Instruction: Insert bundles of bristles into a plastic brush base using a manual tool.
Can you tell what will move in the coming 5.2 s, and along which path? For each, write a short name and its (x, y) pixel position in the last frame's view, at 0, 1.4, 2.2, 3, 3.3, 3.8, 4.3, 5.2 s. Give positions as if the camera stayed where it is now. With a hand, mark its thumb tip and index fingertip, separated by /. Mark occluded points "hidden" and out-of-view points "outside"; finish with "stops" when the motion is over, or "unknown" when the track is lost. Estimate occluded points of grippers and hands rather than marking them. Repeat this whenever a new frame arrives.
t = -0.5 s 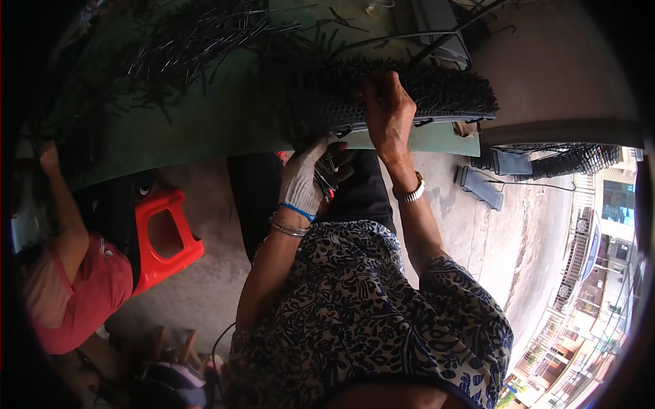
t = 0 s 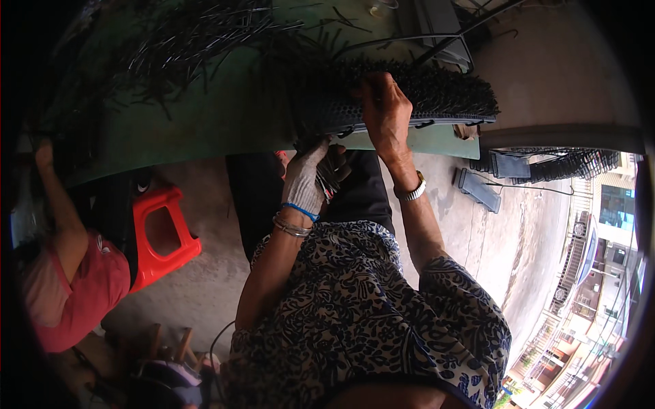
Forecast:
left hand: (323, 141)/(328, 138) (325, 144)/(331, 143) (333, 147)/(337, 145) (323, 139)/(329, 138) (329, 138)/(336, 139) (329, 142)/(332, 142) (329, 145)/(333, 144) (334, 154)/(338, 153)
right hand: (367, 83)/(369, 79) (352, 80)/(354, 74) (337, 132)/(335, 129) (374, 102)/(374, 101) (378, 85)/(380, 87) (364, 84)/(368, 84) (348, 81)/(354, 80) (352, 96)/(355, 89)

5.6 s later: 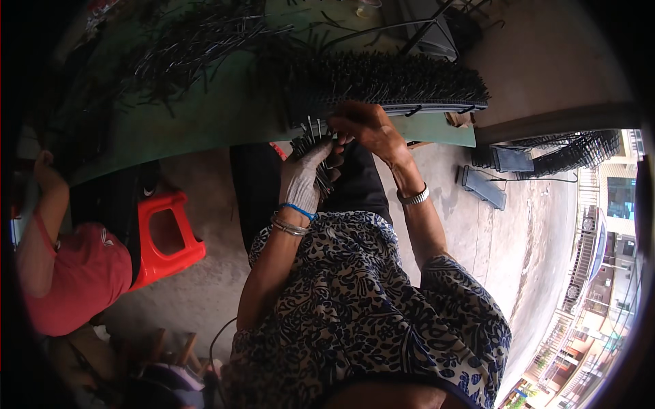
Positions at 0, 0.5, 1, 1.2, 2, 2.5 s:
left hand: (327, 141)/(331, 139) (324, 128)/(328, 128) (321, 128)/(327, 130) (322, 131)/(329, 133) (330, 138)/(339, 140) (338, 142)/(347, 142)
right hand: (334, 122)/(333, 124) (377, 89)/(378, 85) (366, 89)/(365, 84) (357, 93)/(355, 87) (351, 93)/(352, 82) (347, 123)/(342, 120)

